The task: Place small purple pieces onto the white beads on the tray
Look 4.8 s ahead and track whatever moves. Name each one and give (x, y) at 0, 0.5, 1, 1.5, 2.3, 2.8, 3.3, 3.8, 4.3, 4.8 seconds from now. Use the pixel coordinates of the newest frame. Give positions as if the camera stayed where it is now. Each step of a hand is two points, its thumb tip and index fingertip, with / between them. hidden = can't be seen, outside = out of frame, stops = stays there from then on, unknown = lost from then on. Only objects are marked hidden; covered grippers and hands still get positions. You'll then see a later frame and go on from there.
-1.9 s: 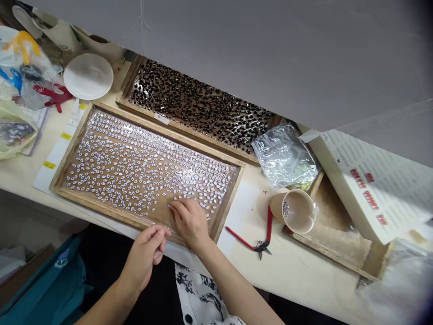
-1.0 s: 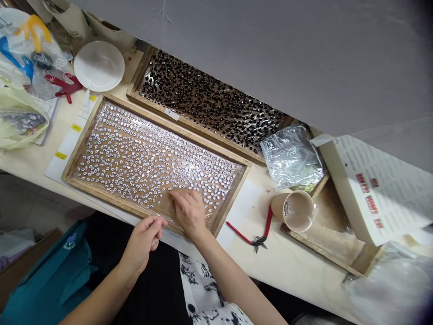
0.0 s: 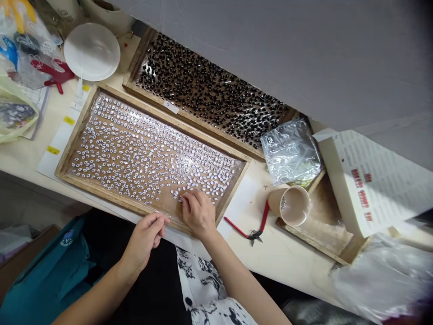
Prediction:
left hand: (165, 217)/(169, 222) (166, 217)/(170, 223) (167, 216)/(171, 222) (166, 217)/(170, 222) (165, 216)/(169, 222) (165, 216)/(168, 219) (165, 215)/(172, 216) (181, 211)/(187, 226) unknown
right hand: (186, 197)/(183, 197) (186, 197)/(182, 196) (187, 196)/(182, 196) (185, 202)/(179, 201) (180, 196)/(176, 196) (180, 205)/(174, 202) (184, 203)/(179, 201) (185, 218)/(180, 218) unknown

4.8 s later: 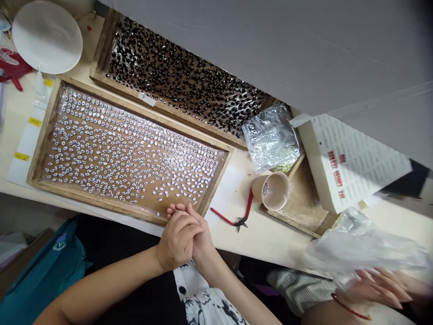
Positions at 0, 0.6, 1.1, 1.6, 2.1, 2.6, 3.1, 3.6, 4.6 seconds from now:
bunch of small purple and white pieces: hidden hidden (181, 214) (188, 212) (189, 209) (191, 208) (189, 207) (192, 209) (193, 208)
left hand: (195, 229)/(206, 232) (189, 229)/(208, 218) (167, 212)/(181, 205) (174, 213)/(176, 214) (174, 215)/(180, 212) (170, 213)/(174, 206) (176, 225)/(181, 210) (175, 209)/(179, 204) (179, 211)/(178, 216)
right hand: (188, 202)/(180, 207) (187, 202)/(182, 205) (181, 210)/(179, 203) (189, 214)/(185, 207) (202, 213)/(196, 204) (196, 220)/(187, 211) (193, 222)/(184, 210) (205, 208)/(199, 207) (201, 205)/(197, 203)

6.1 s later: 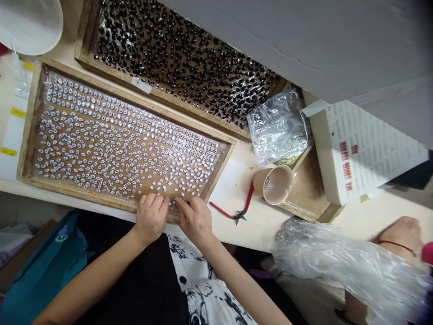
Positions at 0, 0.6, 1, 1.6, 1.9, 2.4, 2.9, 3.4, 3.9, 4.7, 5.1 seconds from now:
left hand: (167, 204)/(169, 201) (152, 203)/(152, 207) (155, 205)/(157, 202) (161, 205)/(165, 202) (169, 211)/(172, 211) (170, 210)/(173, 206) (168, 212)/(173, 199) (172, 213)/(175, 209) (175, 214)/(175, 215) (175, 213)/(173, 218) (166, 201)/(166, 203)
right hand: (180, 203)/(175, 199) (173, 203)/(168, 199) (171, 203)/(169, 201) (176, 201)/(170, 199) (184, 207)/(179, 203) (181, 205)/(178, 205) (185, 202)/(182, 199) (181, 202)/(181, 202) (182, 201)/(182, 201) (182, 201)/(183, 205) (177, 194)/(176, 198)

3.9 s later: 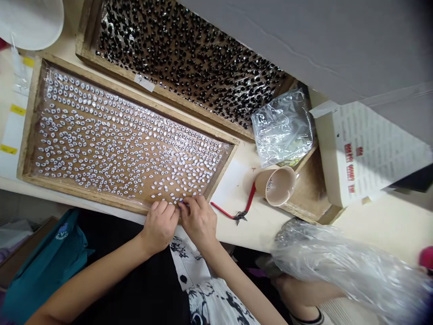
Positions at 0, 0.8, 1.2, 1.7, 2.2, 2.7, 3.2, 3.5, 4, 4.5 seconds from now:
left hand: (176, 214)/(176, 215) (177, 213)/(175, 218) (168, 201)/(168, 203) (168, 200)/(172, 194) (178, 210)/(179, 210) (181, 208)/(180, 213) (179, 207)/(179, 211) (179, 206)/(180, 206) (183, 210)/(183, 210) (180, 209)/(180, 210)
right hand: (183, 201)/(184, 201) (184, 201)/(184, 205) (179, 194)/(178, 198) (186, 198)/(180, 194) (188, 206)/(184, 204) (192, 204)/(189, 200) (192, 199)/(188, 199) (188, 206)/(184, 205) (189, 208)/(186, 208) (190, 202)/(186, 202)

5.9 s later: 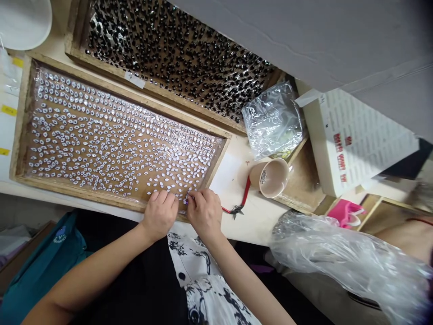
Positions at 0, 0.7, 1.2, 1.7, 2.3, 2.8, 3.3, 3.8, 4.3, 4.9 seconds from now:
left hand: (176, 201)/(177, 202) (176, 202)/(177, 202) (176, 202)/(176, 206) (156, 193)/(155, 196) (152, 198)/(155, 191) (180, 208)/(181, 208) (190, 204)/(189, 209) (189, 204)/(188, 209) (185, 208)/(187, 208) (189, 204)/(187, 209)
right hand: (191, 196)/(189, 196) (196, 200)/(193, 198) (193, 200)/(191, 200) (180, 193)/(177, 196) (190, 197)/(183, 193) (199, 198)/(196, 197) (198, 197)/(197, 202) (197, 193)/(195, 198) (198, 202)/(195, 206) (195, 198)/(195, 203)

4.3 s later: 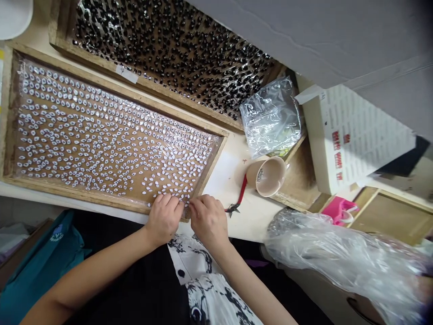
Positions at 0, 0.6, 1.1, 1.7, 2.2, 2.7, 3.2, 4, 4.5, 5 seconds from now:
left hand: (181, 208)/(183, 207) (185, 203)/(183, 208) (185, 204)/(183, 208) (188, 202)/(186, 208) (190, 202)/(188, 208) (169, 186)/(169, 189) (164, 183)/(168, 183) (162, 205)/(167, 198) (169, 204)/(175, 191) (175, 210)/(181, 197)
right hand: (193, 202)/(191, 205) (191, 197)/(191, 202) (191, 198)/(191, 202) (200, 187)/(199, 189) (201, 183)/(200, 184) (200, 193)/(200, 197) (187, 204)/(185, 203) (181, 195)/(179, 197) (183, 187)/(181, 190) (189, 199)/(189, 200)

